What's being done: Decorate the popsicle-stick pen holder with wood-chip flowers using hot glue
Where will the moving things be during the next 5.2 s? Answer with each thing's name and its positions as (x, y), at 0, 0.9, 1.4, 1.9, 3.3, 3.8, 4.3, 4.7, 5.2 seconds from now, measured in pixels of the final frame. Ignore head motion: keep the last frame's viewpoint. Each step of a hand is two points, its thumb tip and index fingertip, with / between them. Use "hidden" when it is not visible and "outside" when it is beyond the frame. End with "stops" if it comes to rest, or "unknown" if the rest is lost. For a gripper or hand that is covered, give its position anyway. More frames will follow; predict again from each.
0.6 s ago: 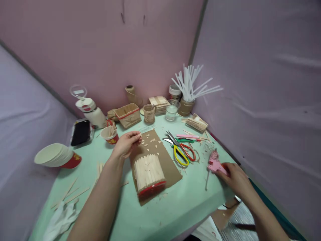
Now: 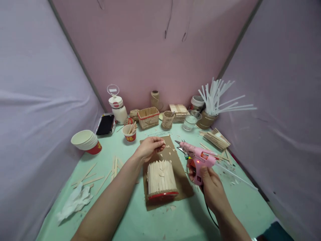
pink hot glue gun: (200, 159) (192, 160) (191, 160) (191, 160) (231, 185) stops
small wood chip petal: (165, 144) (165, 145) (165, 145) (165, 145) (155, 137) (155, 138) stops
small wood chip petal: hidden hidden hidden hidden (160, 155) (159, 155) (159, 143) (158, 138) (158, 138)
left hand: (167, 141)/(164, 143) (169, 144)/(165, 145) (168, 144)/(165, 144) (169, 144)/(165, 145) (157, 138)/(155, 138) (157, 138)/(156, 139) (159, 140)/(157, 140) (160, 138)/(158, 139) (161, 138)/(159, 140)
right hand: (201, 165)/(189, 164) (192, 166)/(182, 166) (192, 167)/(182, 169) (191, 166)/(183, 169) (235, 183)/(240, 180) (162, 155)/(161, 156) (161, 144)/(162, 145) (160, 138)/(160, 138) (159, 138)/(160, 139)

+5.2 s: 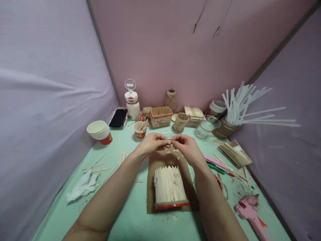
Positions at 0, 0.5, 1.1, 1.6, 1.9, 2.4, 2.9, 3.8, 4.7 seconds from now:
left hand: (173, 141)/(170, 142) (172, 141)/(169, 142) (171, 139)/(170, 140) (172, 137)/(170, 136) (172, 137)/(169, 140) (172, 138)/(170, 140) (173, 138)/(170, 139) stops
right hand: (171, 141)/(171, 141) (170, 141)/(171, 141) (170, 139)/(171, 139) (172, 137)/(173, 138) (172, 136)/(172, 137) (172, 138)/(171, 141) (172, 137)/(173, 142) (173, 136)/(173, 140) (174, 135)/(173, 138)

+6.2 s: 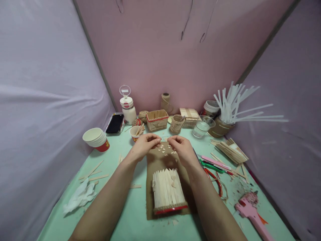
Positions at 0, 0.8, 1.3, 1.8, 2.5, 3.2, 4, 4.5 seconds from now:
pink hot glue gun: (248, 211) (248, 211) (248, 211) (248, 211) (248, 211) (248, 211) (251, 209) (253, 208)
small wood chip petal: (160, 139) (162, 143) (163, 143) (164, 140) (176, 151) (190, 169) (179, 153) (164, 141)
small wood chip petal: (166, 141) (163, 143) (165, 143) (165, 140) (177, 151) (191, 169) (179, 154) (165, 142)
left hand: (163, 140)/(162, 140) (165, 142)/(163, 144) (166, 144)/(164, 143) (166, 140)/(165, 137) (180, 154)/(177, 149) (190, 171)/(192, 169) (179, 155)/(177, 148) (167, 144)/(166, 139)
right hand: (168, 139)/(169, 143) (166, 142)/(166, 144) (165, 143)/(165, 147) (167, 139)/(166, 141) (205, 171)/(203, 172) (194, 169)/(194, 176) (234, 190)/(234, 188) (253, 211)/(256, 212)

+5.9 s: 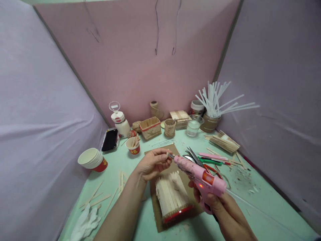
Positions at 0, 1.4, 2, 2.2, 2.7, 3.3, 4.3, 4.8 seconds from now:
pink hot glue gun: (203, 181) (205, 182) (206, 182) (206, 182) (206, 182) (225, 185) (207, 173) (204, 175)
small wood chip petal: (168, 155) (168, 156) (169, 155) (169, 155) (169, 156) (169, 154) (175, 184) (175, 184)
small wood chip petal: (168, 153) (169, 154) (169, 153) (169, 153) (170, 155) (170, 152) (176, 183) (176, 184)
left hand: (168, 156)/(170, 153) (169, 158)/(171, 155) (170, 158)/(171, 155) (169, 158)/(171, 155) (170, 158)/(171, 155) (170, 157)/(169, 152) (175, 185)/(178, 184) (174, 185)/(176, 183)
right hand: (206, 193)/(192, 188) (209, 193)/(194, 184) (209, 194)/(193, 186) (209, 194)/(193, 185) (208, 193)/(194, 188) (229, 197)/(205, 193) (205, 180)/(192, 179) (202, 182)/(189, 182)

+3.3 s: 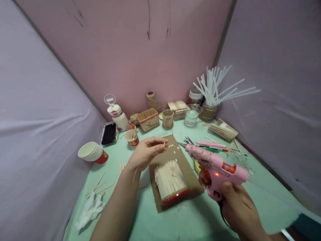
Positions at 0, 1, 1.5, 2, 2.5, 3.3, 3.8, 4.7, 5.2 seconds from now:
pink hot glue gun: (219, 169) (199, 161) (196, 163) (195, 163) stops
small wood chip petal: (165, 143) (171, 172) stops
small wood chip petal: (166, 142) (172, 171) stops
left hand: (166, 146)/(165, 142) (172, 172)/(175, 171) (171, 173)/(174, 170) (170, 173)/(172, 170) (169, 174)/(172, 170) (167, 181)/(172, 170) (167, 181)/(174, 173) (170, 174)/(175, 171) (166, 181)/(173, 172)
right hand: (223, 180)/(201, 178) (201, 166)/(189, 167) (198, 168)/(186, 169) stops

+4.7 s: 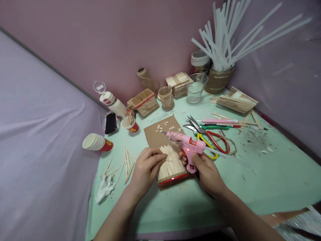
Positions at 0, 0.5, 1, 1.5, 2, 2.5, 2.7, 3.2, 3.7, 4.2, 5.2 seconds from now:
left hand: (163, 159)/(169, 156) (160, 166)/(167, 157) (161, 167)/(166, 158) (161, 162)/(165, 158) (163, 161)/(167, 158) (163, 161)/(168, 159) (163, 161)/(169, 159) (164, 160)/(169, 159) (161, 163)/(167, 158) (160, 164)/(169, 158) (170, 191)/(161, 143)

